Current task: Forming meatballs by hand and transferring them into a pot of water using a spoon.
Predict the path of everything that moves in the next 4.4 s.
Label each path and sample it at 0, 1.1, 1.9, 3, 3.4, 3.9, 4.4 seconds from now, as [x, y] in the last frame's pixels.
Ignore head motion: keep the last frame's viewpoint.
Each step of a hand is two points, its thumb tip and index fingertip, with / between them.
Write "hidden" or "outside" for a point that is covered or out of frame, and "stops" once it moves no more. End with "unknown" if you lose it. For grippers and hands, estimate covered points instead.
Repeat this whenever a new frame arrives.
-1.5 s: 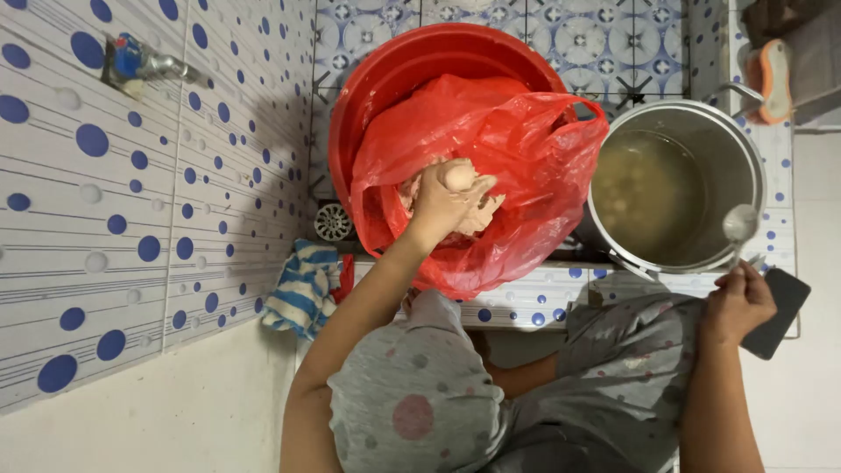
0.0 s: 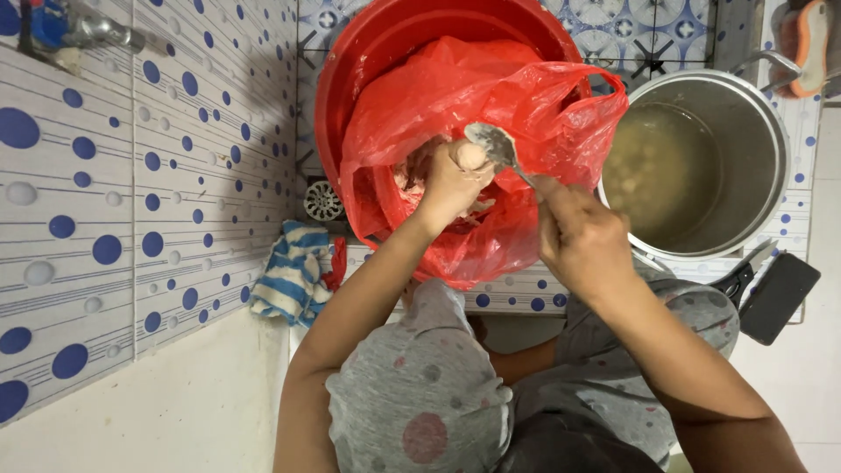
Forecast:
metal spoon: [503, 152] [658, 175] [746, 215] [695, 200] [695, 200] [692, 199] [688, 194]
handful of pink meat paste: [463, 179] [423, 166] [447, 170] [466, 197] [467, 189] stops
meatball: [470, 156] [643, 175] hidden hidden hidden hidden hidden
left hand: [500, 161]/[491, 164] [424, 209]/[425, 203] [460, 156]/[459, 140] [498, 182]/[481, 174] [503, 178]/[494, 161] [497, 168]/[494, 171] [500, 186]/[478, 162]
right hand: [547, 196]/[534, 189] [675, 197]/[666, 183] [739, 253]/[741, 249] [697, 240]/[696, 233] [697, 240]/[695, 233] stops

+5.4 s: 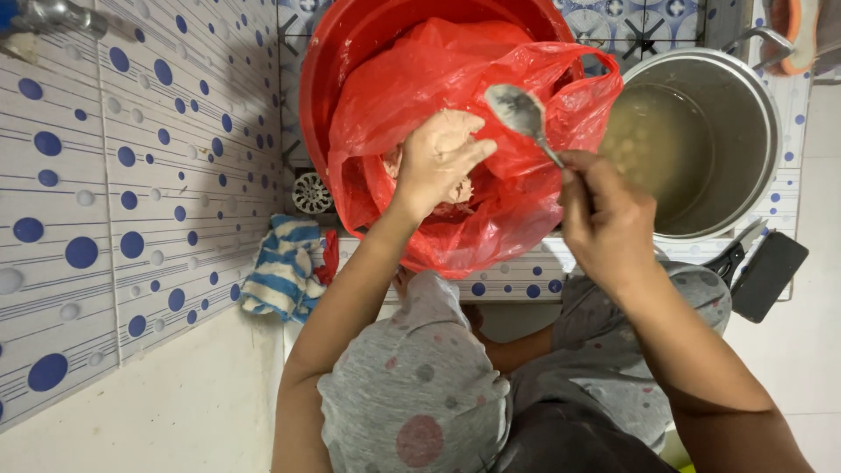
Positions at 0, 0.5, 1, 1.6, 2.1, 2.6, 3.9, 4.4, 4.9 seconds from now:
metal spoon: [531, 127] [485, 149] [549, 168] [659, 149] [820, 202] [784, 247] [752, 224] [752, 223] [720, 188]
handful of pink meat paste: [449, 155] [451, 175] [441, 164] [417, 149] [444, 171] [425, 190] [445, 170] [471, 170] [469, 171]
meatball: [449, 139] [454, 149] [527, 147] [639, 155] [639, 155] hidden hidden hidden hidden
left hand: [491, 147]/[477, 121] [473, 164]/[466, 165] [461, 161]/[458, 155] [420, 177]/[414, 166] [455, 168]/[459, 156] [455, 176]/[440, 165] [467, 159]/[452, 146] [476, 140]/[470, 161] [508, 180]/[488, 164]
right hand: [570, 174]/[556, 159] [523, 188]/[507, 177] [589, 193]/[579, 184] [671, 176]/[665, 163] [822, 236]/[809, 233] [784, 270]/[776, 279] [743, 263]/[729, 261] [741, 261]/[728, 260] [727, 235]/[706, 235]

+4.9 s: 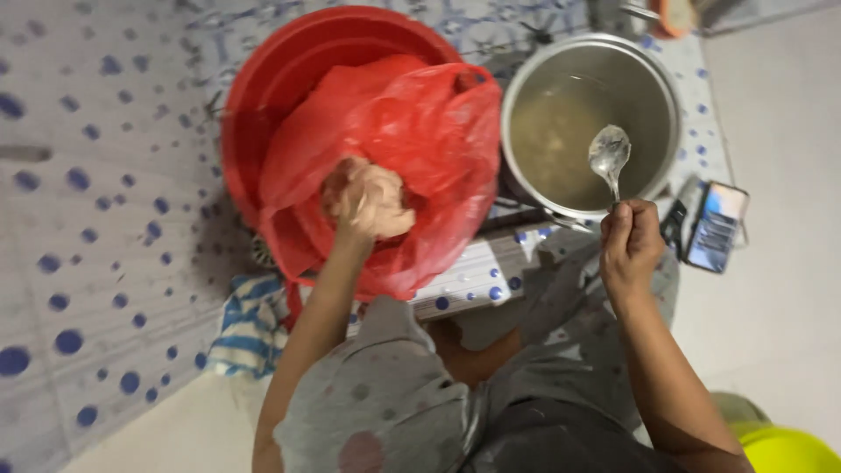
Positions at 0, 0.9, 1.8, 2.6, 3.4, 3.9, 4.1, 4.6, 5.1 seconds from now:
metal spoon: [611, 166] [398, 170] [450, 192] [585, 128] [429, 218] [442, 212] [452, 204] stops
meatball: hidden [368, 184] [426, 182] [571, 140] stops
left hand: [418, 203]/[392, 193] [405, 189]/[386, 177] [394, 188]/[390, 190] [416, 197]/[397, 203] [426, 194]/[417, 187] [382, 178]/[365, 183] [335, 166]/[358, 172] [385, 189]/[372, 196] [391, 186]/[377, 186]
right hand: [629, 208]/[612, 211] [440, 200]/[445, 200] [491, 210]/[483, 210] [606, 149]/[606, 143] [450, 226]/[443, 227] [478, 227]/[470, 225] [485, 221]/[478, 217] stops

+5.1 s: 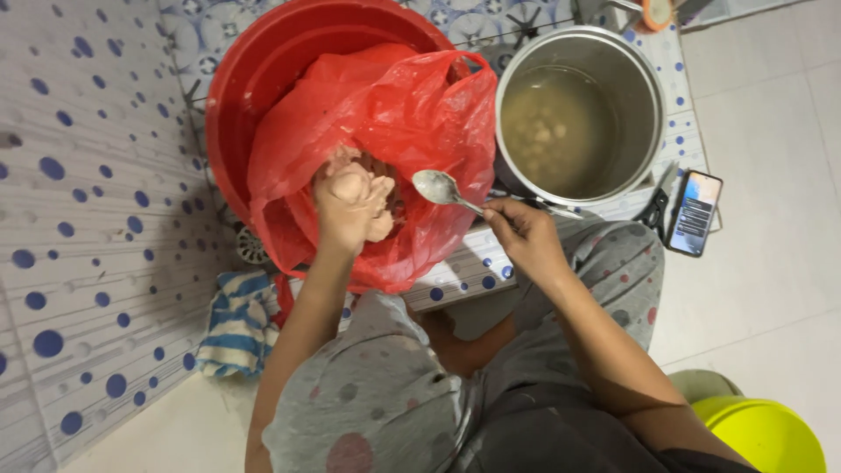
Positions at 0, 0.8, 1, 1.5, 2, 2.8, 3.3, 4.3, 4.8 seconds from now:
metal spoon: [449, 194] [454, 190] [454, 188] [457, 181] [397, 169] [476, 183] [565, 150] [432, 219] [466, 186]
handful of pink meat paste: [368, 210] [369, 206] [362, 201] [368, 204] [376, 213] [368, 198] [371, 204] [375, 194] [347, 185]
meatball: [347, 185] [355, 181] [347, 179] [356, 176] [371, 183] [452, 165] [548, 153] hidden hidden
left hand: [386, 176]/[372, 175] [393, 172]/[377, 186] [368, 169]/[367, 180] [398, 178]/[381, 182] [410, 192]/[396, 191] [390, 184]/[386, 186] [397, 183]/[384, 196] [407, 185]/[403, 178] [358, 167]/[360, 181]
right hand: [485, 210]/[476, 206] [490, 209]/[482, 204] [493, 207]/[486, 204] [499, 202]/[490, 197] [454, 202]/[441, 198] [519, 194]/[511, 191] [581, 164]/[578, 159] [468, 233]/[459, 232] [501, 210]/[488, 203]

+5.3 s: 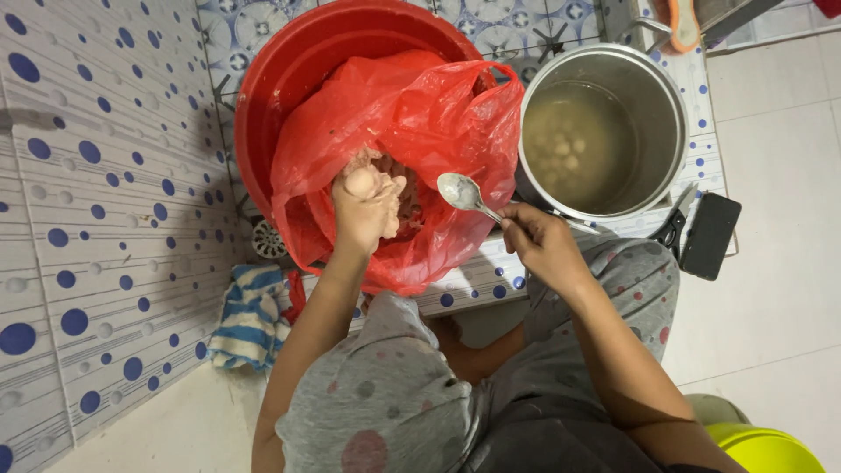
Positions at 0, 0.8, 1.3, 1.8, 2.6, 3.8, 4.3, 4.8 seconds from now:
metal spoon: [470, 198] [477, 196] [478, 195] [480, 194] [420, 164] [579, 165] [477, 206] [447, 233]
handful of pink meat paste: [377, 205] [385, 203] [387, 205] [386, 201] [397, 206] [389, 199] stops
meatball: [360, 183] [374, 183] [370, 186] [372, 183] [388, 183] [555, 151] stops
left hand: [398, 175]/[379, 183] [430, 186]/[405, 184] [411, 177]/[403, 176] [425, 178]/[413, 162] [428, 180]/[417, 175] [409, 185]/[402, 197] [400, 147]/[389, 182] [423, 183]/[417, 179]
right hand: [506, 224]/[495, 222] [511, 219]/[501, 215] [512, 219]/[501, 214] [513, 217]/[502, 212] [473, 196]/[456, 187] [595, 180]/[591, 174] [517, 228]/[506, 218] [486, 244]/[475, 245]

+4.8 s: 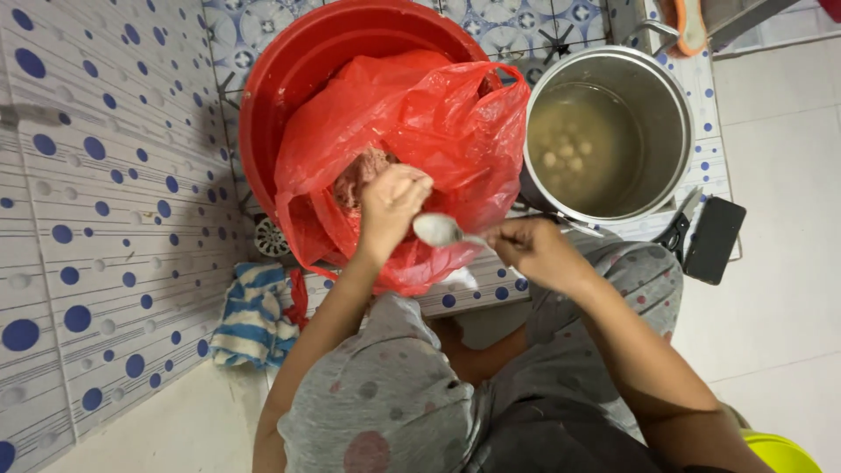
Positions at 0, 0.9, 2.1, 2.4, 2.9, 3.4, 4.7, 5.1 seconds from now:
metal spoon: [451, 233] [471, 215] [478, 209] [477, 209] [483, 206] [487, 198] [481, 188] [578, 160]
handful of pink meat paste: [398, 194] [386, 196] [377, 182] [373, 180] [383, 186] [381, 196] [392, 201] [387, 200]
meatball: hidden [384, 180] hidden hidden hidden [383, 176] [459, 173] [566, 158]
left hand: [428, 182]/[421, 177] [423, 182]/[415, 176] [403, 174]/[407, 163] [396, 163]/[394, 156] [409, 176]/[406, 183] [439, 180]/[410, 190] [412, 190]/[407, 191] [412, 190]/[402, 197]
right hand: [490, 244]/[479, 244] [507, 237]/[497, 230] [517, 231]/[507, 226] [517, 229]/[507, 225] [521, 228]/[511, 222] [527, 223]/[516, 217] [520, 205]/[512, 202] [595, 173]/[589, 164]

